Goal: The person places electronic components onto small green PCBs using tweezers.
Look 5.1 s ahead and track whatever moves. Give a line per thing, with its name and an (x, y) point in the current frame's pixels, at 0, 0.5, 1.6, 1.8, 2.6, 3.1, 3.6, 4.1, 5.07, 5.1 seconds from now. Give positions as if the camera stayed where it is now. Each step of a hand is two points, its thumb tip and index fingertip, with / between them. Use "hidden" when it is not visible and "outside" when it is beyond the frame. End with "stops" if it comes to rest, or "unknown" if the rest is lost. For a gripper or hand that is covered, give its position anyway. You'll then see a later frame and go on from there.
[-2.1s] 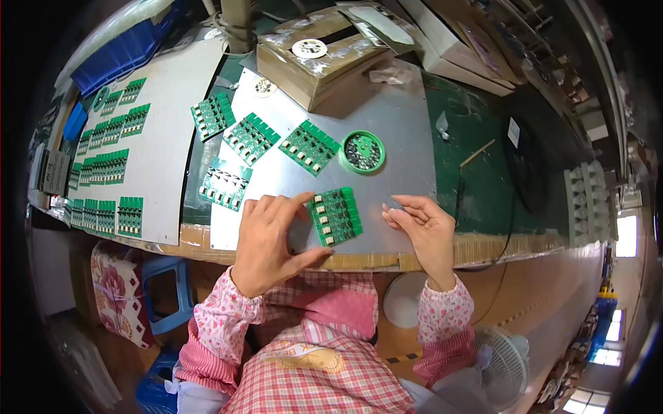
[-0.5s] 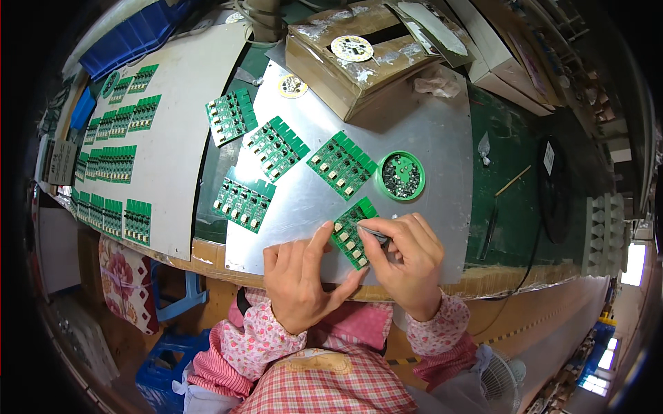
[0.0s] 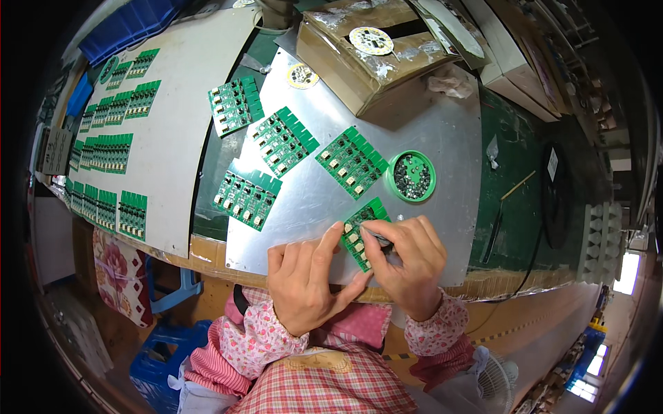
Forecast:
small grey paste cone: (378, 238) (379, 241) (382, 247) (381, 249) (385, 256) (383, 256) (391, 261) (387, 263) (391, 269) (391, 269)
right hand: (367, 233)/(371, 224) (367, 235)/(371, 225) (368, 242)/(374, 232) (368, 243)/(374, 234) (372, 250)/(377, 242) (371, 251)/(377, 243) (380, 256)/(387, 251) (374, 258)/(380, 249) (380, 262)/(385, 258) (380, 262)/(385, 258)

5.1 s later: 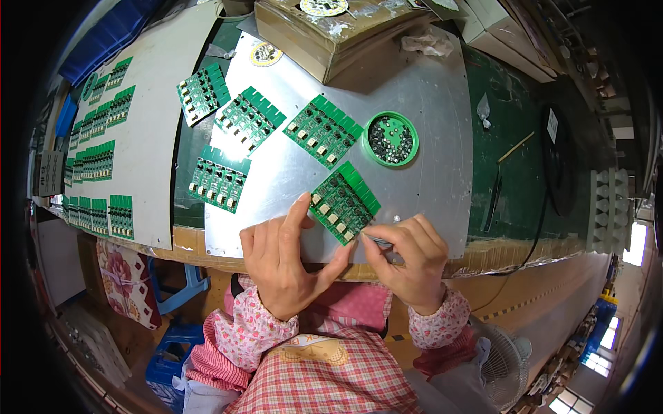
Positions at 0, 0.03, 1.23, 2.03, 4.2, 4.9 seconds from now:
small grey paste cone: (380, 243) (380, 243) (387, 206) (367, 207) (370, 207) (372, 219)
left hand: (339, 244)/(304, 193) (338, 244)/(305, 193) (338, 246)/(315, 187) (342, 251)/(322, 191) unknown
right hand: (368, 237)/(372, 231) (368, 237)/(371, 232) (372, 206)/(377, 198) (351, 206)/(354, 195) (356, 206)/(360, 194) (356, 216)/(359, 205)

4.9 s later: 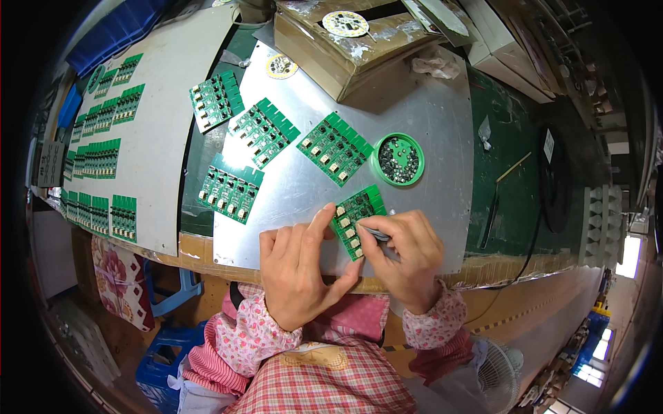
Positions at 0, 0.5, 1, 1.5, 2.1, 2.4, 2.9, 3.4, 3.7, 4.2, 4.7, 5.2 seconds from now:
small grey paste cone: (377, 234) (375, 232) (379, 234) (379, 230) (379, 233) (379, 232) (378, 233) (387, 233) (378, 229) (380, 230) (404, 223) (406, 227)
right hand: (362, 231)/(366, 220) (360, 230)/(365, 217) (363, 232)/(368, 222) (363, 228)/(368, 218) (364, 228)/(370, 219) (364, 227)/(370, 219) (363, 229)/(369, 220) (370, 232)/(377, 222) (363, 226)/(368, 217) (364, 228)/(370, 219) (401, 235)/(404, 215) (398, 236)/(399, 222)

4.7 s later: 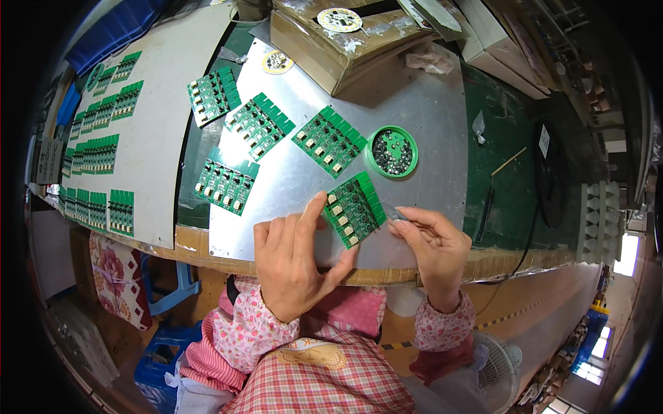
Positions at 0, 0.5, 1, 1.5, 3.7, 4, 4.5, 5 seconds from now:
small grey paste cone: (399, 216) (401, 219) (398, 219) (377, 229) (375, 229) (376, 230) (382, 239) (374, 238)
right hand: (397, 227)/(399, 208) (393, 229)/(394, 214) (385, 223)/(386, 215) (363, 229)/(368, 217) (360, 227)/(366, 216) (361, 229)/(368, 218) (369, 234)/(376, 225) (362, 234)/(366, 225)

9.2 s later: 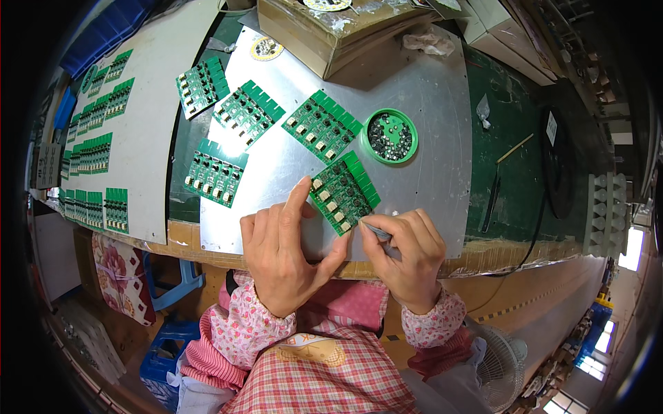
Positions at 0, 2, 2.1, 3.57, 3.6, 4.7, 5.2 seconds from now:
green circuit board panel: hidden (321, 216) (327, 219) (322, 234) (322, 234) (322, 234) (343, 217)
small grey paste cone: (378, 232) (437, 199) (442, 204) (493, 115) stops
black tweezers: (491, 202) (491, 202) (491, 202) (522, 154) (516, 154) (500, 196) (469, 155)
right hand: (363, 227)/(370, 219) (428, 191)/(432, 180) (431, 194)/(432, 184) (499, 130)/(506, 120) (510, 142)/(515, 131) (492, 193)/(484, 181) (453, 146)/(440, 140)

